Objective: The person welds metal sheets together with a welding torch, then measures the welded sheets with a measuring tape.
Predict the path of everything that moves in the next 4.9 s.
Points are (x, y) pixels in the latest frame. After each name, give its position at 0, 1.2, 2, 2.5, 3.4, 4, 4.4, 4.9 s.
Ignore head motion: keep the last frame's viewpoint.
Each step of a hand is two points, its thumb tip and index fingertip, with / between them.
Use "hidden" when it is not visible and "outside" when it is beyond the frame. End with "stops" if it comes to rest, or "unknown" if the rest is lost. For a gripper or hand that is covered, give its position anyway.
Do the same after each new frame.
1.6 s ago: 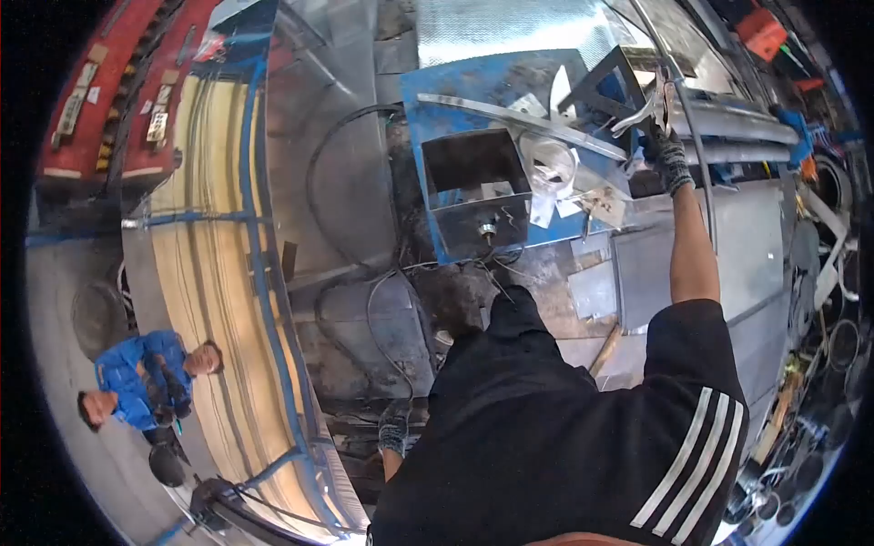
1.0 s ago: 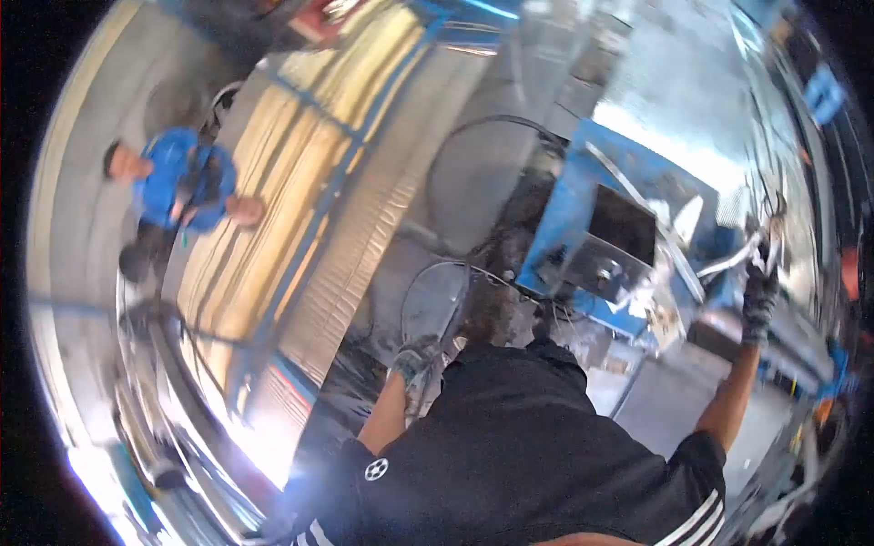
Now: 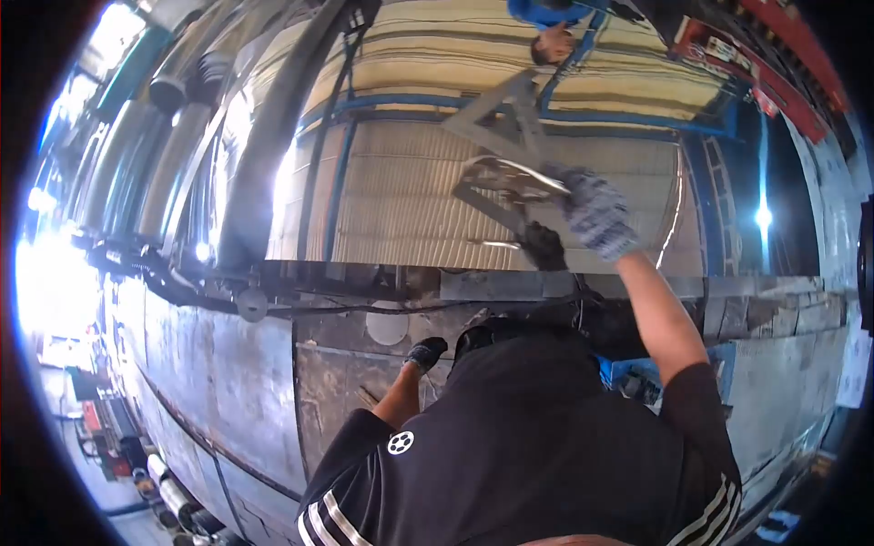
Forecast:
metal triangle square and locking pliers: (503, 157) (353, 158) stops
left hand: (444, 349)/(445, 344) (436, 301)/(438, 295) (405, 239)/(395, 237) (435, 238)/(418, 231) (412, 240)/(408, 240) (415, 242)/(412, 236) (430, 239)/(423, 232) (444, 243)/(453, 223)
right hand: (558, 196)/(550, 169) (615, 170)/(621, 155) (714, 220)/(722, 213) (742, 239)/(753, 244) stops

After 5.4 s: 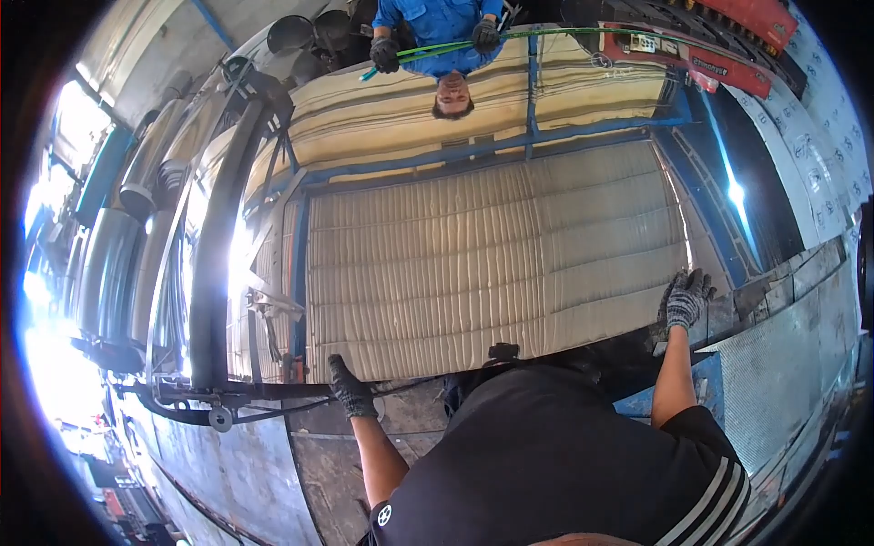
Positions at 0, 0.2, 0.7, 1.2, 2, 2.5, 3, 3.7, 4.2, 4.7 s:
left hand: (333, 358)/(337, 351) (336, 360)/(339, 352) (341, 360)/(339, 352) (342, 359)/(342, 352) (354, 368)/(334, 353) (348, 365)/(334, 354) (346, 363)/(334, 354) (355, 372)/(332, 354) (343, 361)/(332, 351) (342, 361)/(338, 352)

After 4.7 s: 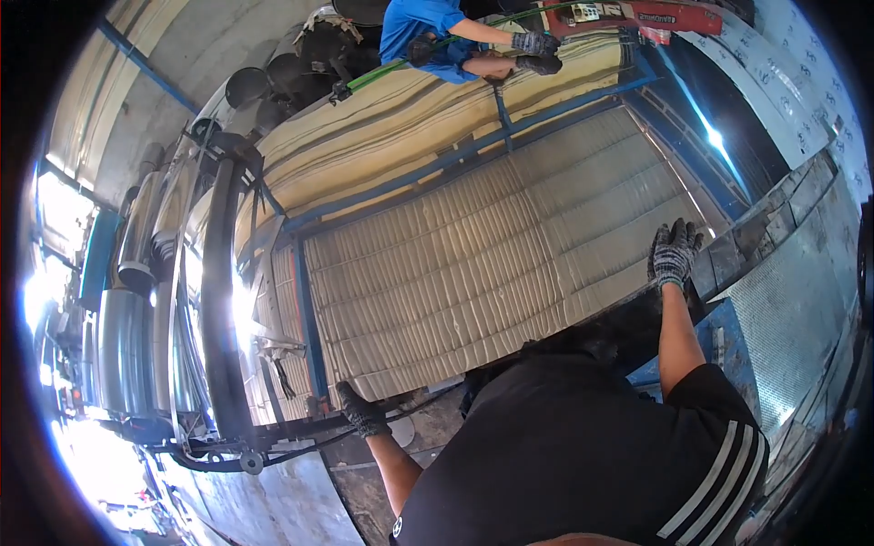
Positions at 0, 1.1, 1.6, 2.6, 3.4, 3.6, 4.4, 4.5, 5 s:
left hand: (349, 387)/(345, 380) (341, 385)/(346, 385) (353, 385)/(347, 384) (342, 388)/(346, 388) (342, 386)/(347, 375) (346, 386)/(342, 378) (403, 417)/(392, 401) (398, 423)/(398, 419) (386, 356)/(381, 347)

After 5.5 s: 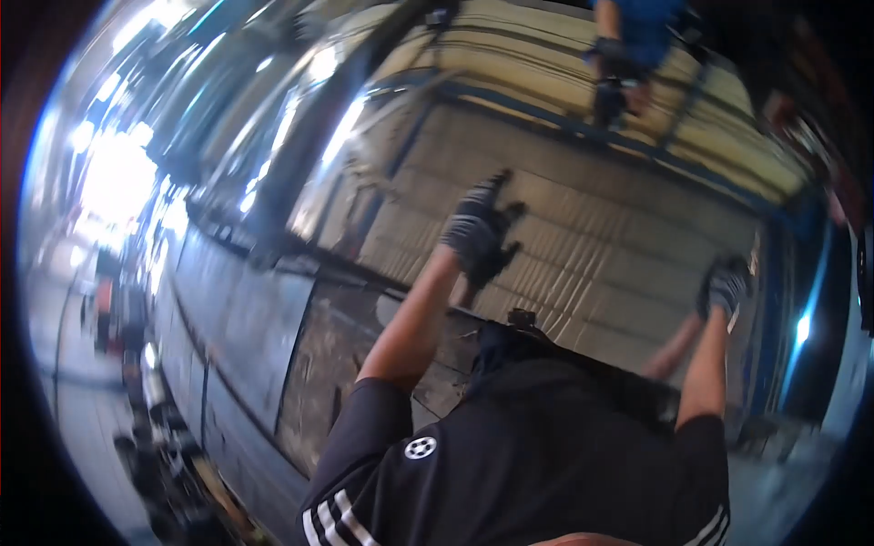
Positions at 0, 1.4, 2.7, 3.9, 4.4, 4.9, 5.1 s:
tape measure with green blade: hidden (569, 230) (566, 360) (578, 357) (587, 361) (584, 362) (597, 365)
left hand: (521, 215)/(511, 175) (573, 247)/(582, 215) (536, 364)/(553, 349) (574, 358)/(577, 368) (586, 363)/(584, 372) (586, 371)/(583, 377) (597, 366)/(594, 374)
right hand: (726, 261)/(731, 260) (624, 268)/(633, 254) (651, 334)/(643, 337) (670, 362)/(664, 356) (731, 388)/(723, 385) (755, 393)/(751, 391) (744, 394)/(739, 389)

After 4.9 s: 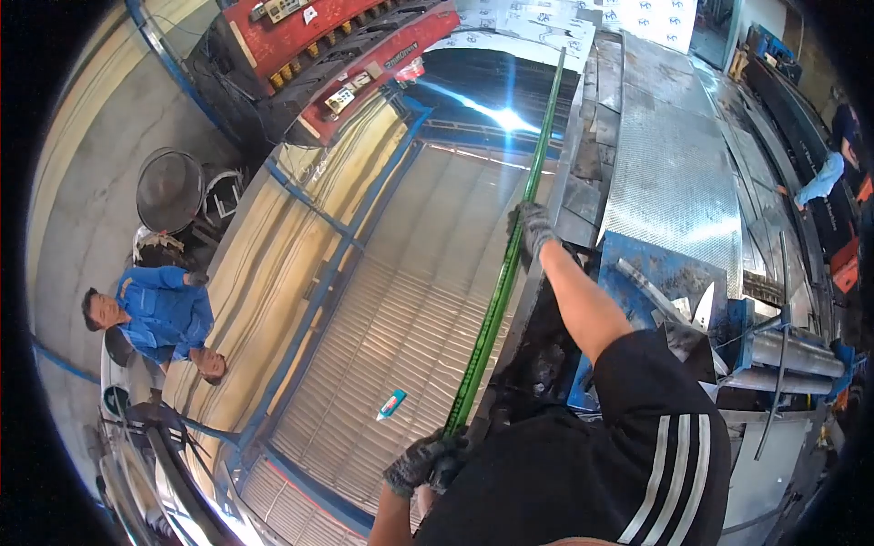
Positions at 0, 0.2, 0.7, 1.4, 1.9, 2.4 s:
tape measure with green blade: (447, 440) (450, 427) (443, 444) (442, 434) (424, 465) (402, 495)
left hand: (453, 440)/(465, 436) (453, 425)/(466, 422) (450, 444)/(463, 436) (447, 436)/(460, 426) (431, 466)/(436, 461) (416, 498)/(412, 494)
right hand: (515, 206)/(512, 213) (509, 230)/(505, 237) (525, 194)/(521, 199) (531, 208)/(521, 214) (535, 247)/(534, 239) (492, 266)/(501, 242)

